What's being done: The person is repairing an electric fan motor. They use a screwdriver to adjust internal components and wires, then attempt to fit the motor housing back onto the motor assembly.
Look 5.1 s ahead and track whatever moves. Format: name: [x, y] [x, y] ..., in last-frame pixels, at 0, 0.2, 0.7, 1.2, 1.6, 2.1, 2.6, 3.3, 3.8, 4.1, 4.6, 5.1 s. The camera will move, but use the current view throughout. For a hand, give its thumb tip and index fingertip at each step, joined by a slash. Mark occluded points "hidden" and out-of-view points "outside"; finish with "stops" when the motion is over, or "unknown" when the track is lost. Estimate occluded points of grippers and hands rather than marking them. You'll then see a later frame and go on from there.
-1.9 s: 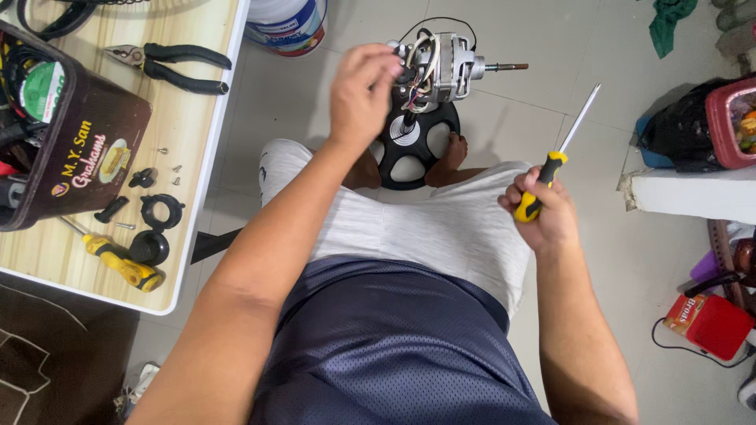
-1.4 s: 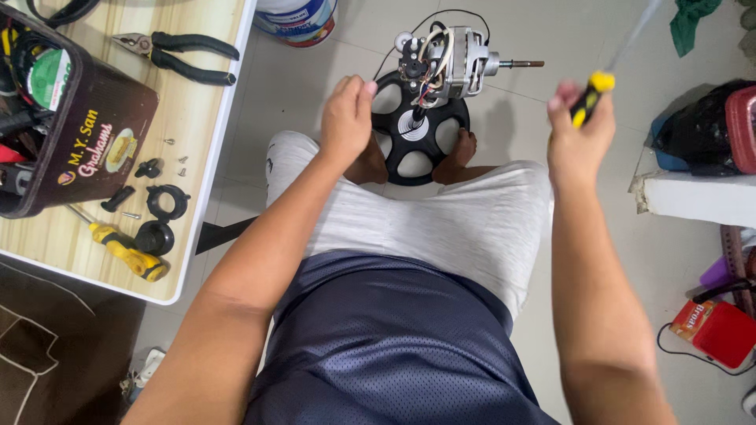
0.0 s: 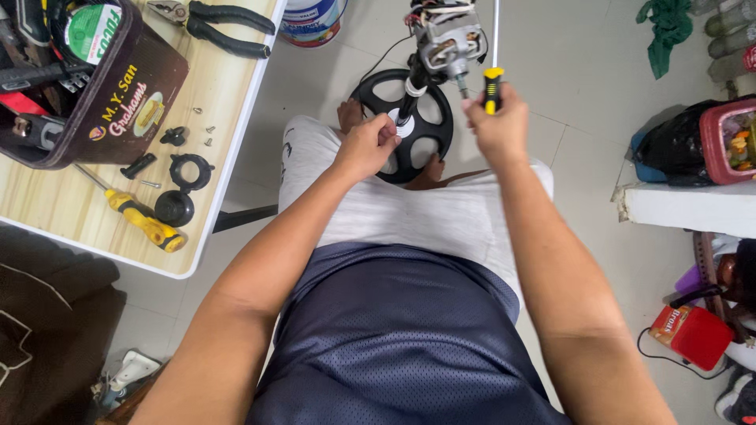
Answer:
black and yellow screwdriver: [493, 78] [470, 86] [478, 88] [460, 104] [453, 118] [453, 118] [452, 123] [457, 122] outside outside outside outside
fan motor on pedestal stand: [446, 35] [433, 38] [433, 40] [431, 51] [432, 52] [432, 54] [435, 61] [385, 28] stops
left hand: [399, 139]/[392, 135] [400, 137]/[392, 133] [399, 132]/[390, 134] [402, 127]/[394, 131] [425, 113]/[420, 123] [428, 119]/[420, 128] [426, 125]/[418, 136] [403, 143]/[395, 152] [280, 180]/[281, 183] [252, 182]/[259, 193] [253, 182]/[259, 185] [259, 181]/[264, 187]
right hand: [465, 102]/[480, 102] [438, 106]/[452, 108] [451, 108]/[463, 108] [432, 124]/[444, 124] [424, 127]/[431, 131] [424, 130]/[433, 133] [423, 136]/[433, 134] [431, 137]/[444, 135] [296, 20]/outside outside outside outside

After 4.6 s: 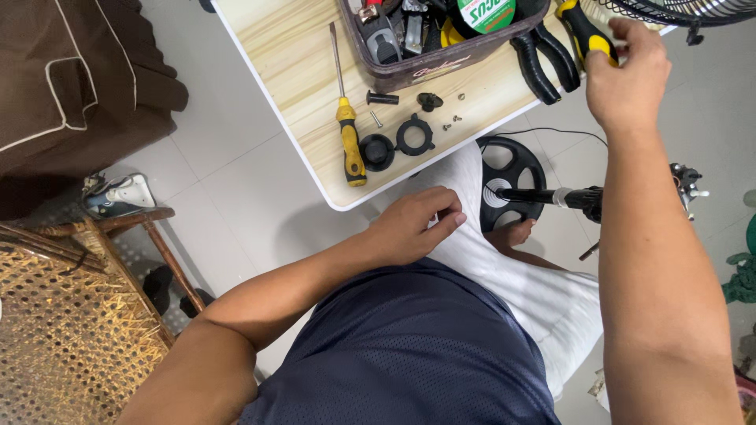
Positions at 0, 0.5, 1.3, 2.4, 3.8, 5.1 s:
black and yellow screwdriver: [575, 18] [565, 41] stops
fan motor on pedestal stand: [682, 189] [682, 189] [682, 189] [627, 217] [615, 214] [650, 218]
left hand: [462, 220]/[455, 218] [467, 223]/[457, 222] [463, 218]/[458, 212] [482, 270]/[477, 261] [489, 265]/[483, 257] [373, 165]/[360, 148]
right hand: [600, 55]/[611, 24] [600, 60]/[609, 31] [546, 209]/[547, 204] [561, 255]/[547, 264] [679, 201]/[682, 200] [478, 203]/[476, 192]

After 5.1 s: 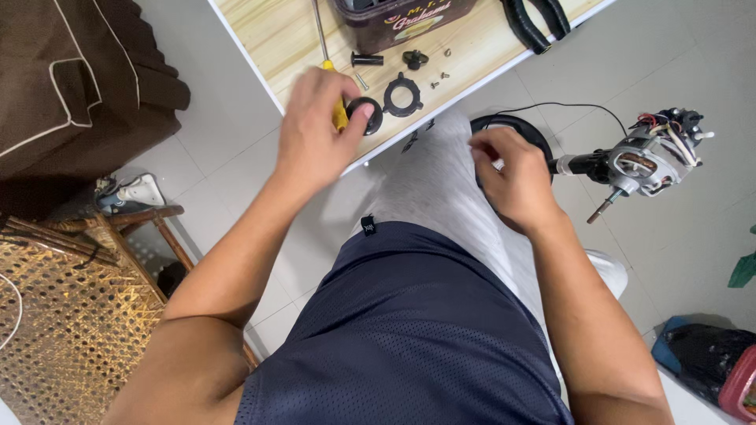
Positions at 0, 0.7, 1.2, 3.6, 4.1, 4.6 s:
left hand: [371, 116]/[357, 97] [353, 142]/[337, 89] [410, 149]/[399, 143] unknown
right hand: [477, 153]/[474, 142] [409, 131]/[404, 104] [534, 90]/[546, 65] [633, 265]/[630, 264] [647, 244]/[643, 242] outside

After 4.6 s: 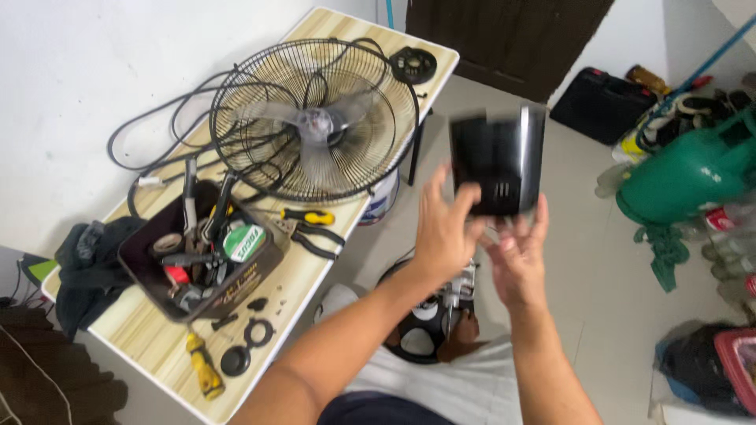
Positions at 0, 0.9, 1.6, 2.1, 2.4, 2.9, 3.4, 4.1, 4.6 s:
fan motor on pedestal stand: [458, 287] [458, 287] [458, 287] [458, 287] [458, 287] [458, 287] [453, 251] [441, 280] [429, 280]
black plastic motor housing: [497, 162] [498, 223] [515, 225] [603, 262] [580, 275] [571, 283] [571, 300] [510, 290] [476, 266]
round black motor cover plate: [412, 65] [421, 66] [449, 38] hidden hidden hidden hidden hidden hidden
left hand: [486, 219]/[476, 190] [431, 81]/[429, 57] [446, 52]/[443, 40] [394, 130]/[382, 124] [390, 160]/[373, 155] [439, 289]/[419, 289] [414, 298]/[404, 297] [381, 273]/[377, 276] [381, 287]/[376, 291]
right hand: [501, 239]/[534, 201] [517, 248]/[546, 218] [535, 248]/[569, 224] [649, 298]/[636, 260] [636, 301]/[596, 266] [629, 312]/[584, 277] [628, 335]/[583, 303] [551, 300]/[540, 282] [512, 265]/[509, 245]

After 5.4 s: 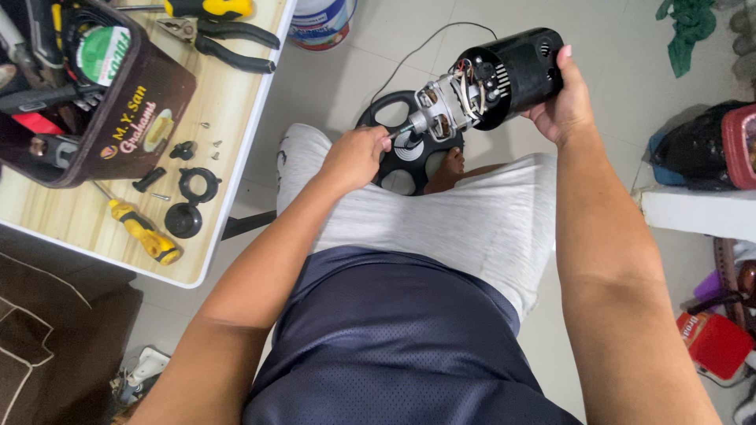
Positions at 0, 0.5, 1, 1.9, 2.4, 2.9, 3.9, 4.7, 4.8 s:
fan motor on pedestal stand: [449, 104] [449, 88] [472, 28] [495, 41] [414, 33] [397, 28] [387, 30] [384, 35] [381, 39]
black plastic motor housing: [514, 74] [503, 50] [529, 26] [576, 43] [557, 80] [495, 47] [434, 15] [430, 8] [427, 8]
left hand: [385, 138]/[384, 146] [415, 121]/[406, 102] [432, 47]/[433, 31] [451, 79]/[454, 64] [354, 58]/[363, 39] [328, 55]/[339, 42] [331, 72]/[343, 52] [341, 80]/[353, 56] [341, 81]/[353, 59]
right hand: [569, 47]/[527, 52] [557, 17]/[528, 27] outside [641, 21]/[589, 31] [619, 79]/[568, 79] [557, 38]/[516, 46] outside outside outside

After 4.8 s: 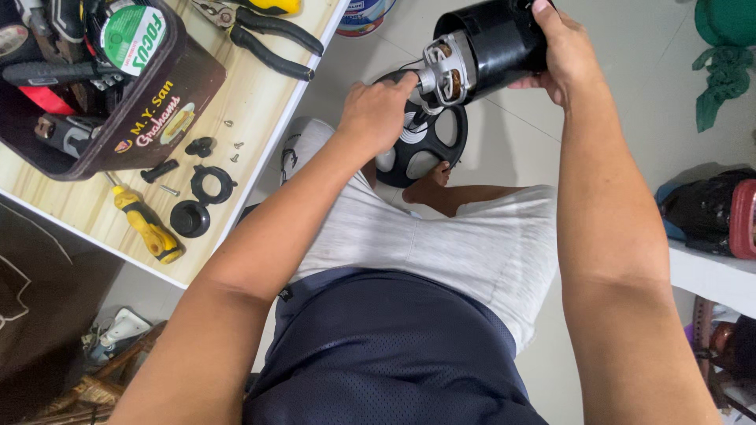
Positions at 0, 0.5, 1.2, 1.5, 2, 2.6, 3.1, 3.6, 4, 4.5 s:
fan motor on pedestal stand: [446, 71] [449, 69] [465, 67] [461, 73] [451, 81] [452, 84] [464, 75] [456, 68] [463, 61] [455, 73]
black plastic motor housing: [499, 44] [501, 46] [515, 47] [512, 44] [498, 44] [493, 40] [494, 27] [490, 29] [481, 14] [485, 23]
left hand: [392, 104]/[409, 82] [397, 105]/[411, 84] [413, 113]/[417, 96] [416, 118]/[424, 95] [414, 127]/[414, 110] [423, 136]/[420, 114] [443, 132]/[439, 127] [467, 95]/outside [474, 83]/outside [462, 105]/outside
right hand: [541, 3]/[521, 13] [520, 16]/[523, 12] [552, 2]/[528, 20] [548, 0]/[531, 11] [533, 10]/[520, 6] [522, 4]/outside outside outside outside [511, 13]/outside

